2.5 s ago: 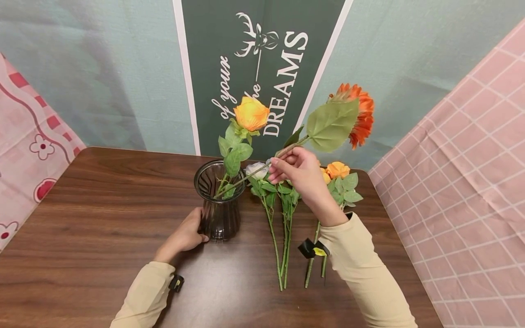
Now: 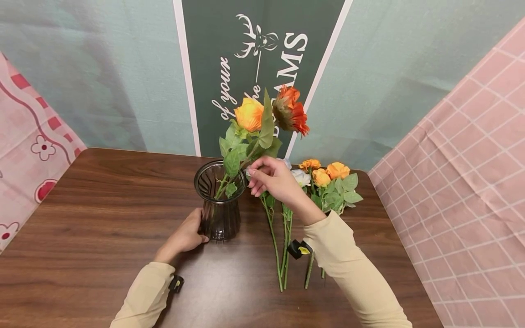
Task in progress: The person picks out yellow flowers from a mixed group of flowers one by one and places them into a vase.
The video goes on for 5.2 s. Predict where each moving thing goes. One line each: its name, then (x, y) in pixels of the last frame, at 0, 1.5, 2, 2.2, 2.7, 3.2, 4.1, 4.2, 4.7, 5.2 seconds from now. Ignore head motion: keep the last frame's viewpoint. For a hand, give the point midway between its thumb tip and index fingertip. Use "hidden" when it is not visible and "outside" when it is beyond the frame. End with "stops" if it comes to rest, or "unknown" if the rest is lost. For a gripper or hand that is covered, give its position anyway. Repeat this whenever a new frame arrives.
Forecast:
right hand: (254, 172) (283, 196) (298, 204) (303, 206) (320, 212) (328, 221) (325, 230) stops

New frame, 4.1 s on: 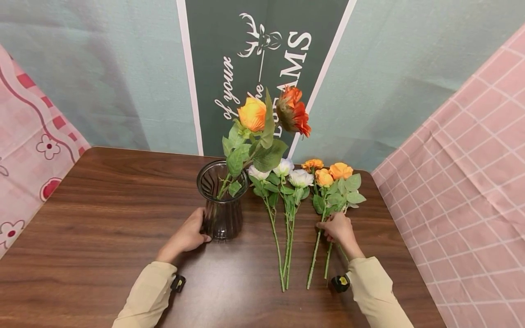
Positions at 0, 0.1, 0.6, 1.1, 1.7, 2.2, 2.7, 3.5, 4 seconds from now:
right hand: (328, 231) (328, 230) (329, 230) (329, 230) (328, 228) (329, 229) (329, 226) (333, 220) (332, 218)

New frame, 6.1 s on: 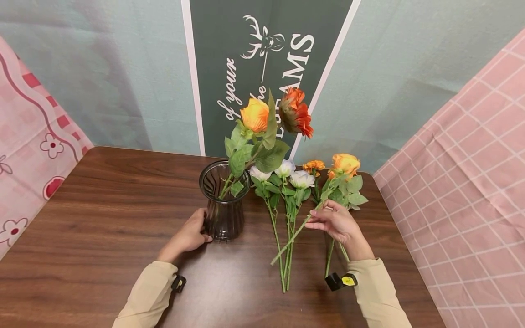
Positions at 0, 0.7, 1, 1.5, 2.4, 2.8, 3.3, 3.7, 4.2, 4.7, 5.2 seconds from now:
yellow rose: (322, 203) (321, 199) (321, 196) (321, 189) (323, 171) (323, 167) (325, 157) (325, 149) (322, 147) (316, 148) (313, 144)
right hand: (325, 214) (325, 209) (327, 206) (325, 198) (324, 179) (323, 174) (324, 165) (315, 158) (309, 156) (302, 156) (297, 156)

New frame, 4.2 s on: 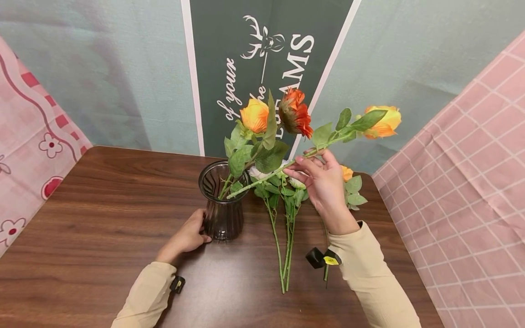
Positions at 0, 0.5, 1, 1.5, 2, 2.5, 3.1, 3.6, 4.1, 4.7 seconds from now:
yellow rose: (322, 148) (316, 148) (312, 145) (304, 143) (301, 141) (296, 142) (285, 142) (282, 142) (277, 141) (263, 148)
right hand: (309, 156) (301, 157) (297, 156) (284, 157) (279, 158) (276, 158) (268, 159) (274, 156) (274, 155) (257, 165)

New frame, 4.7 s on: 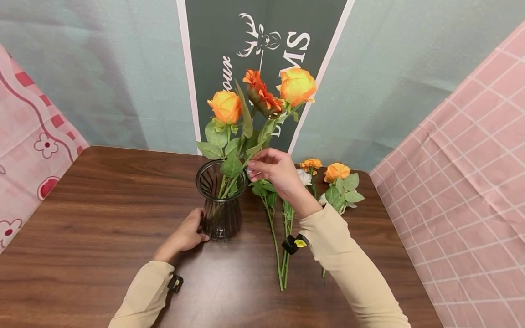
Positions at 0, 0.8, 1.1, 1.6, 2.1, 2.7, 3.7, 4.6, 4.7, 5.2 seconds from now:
right hand: (254, 163) (249, 171) (253, 171) (269, 178) (294, 186) (321, 194) (327, 210) (330, 212) (330, 212) (325, 216)

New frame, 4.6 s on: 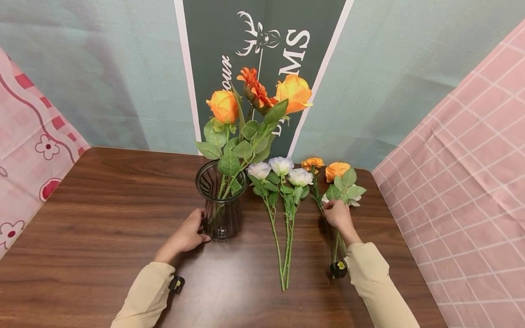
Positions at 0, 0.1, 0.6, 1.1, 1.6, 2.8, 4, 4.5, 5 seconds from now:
right hand: (332, 212) (332, 212) (327, 216) (327, 215) (328, 215) (326, 212) (324, 212) (321, 211) (320, 209)

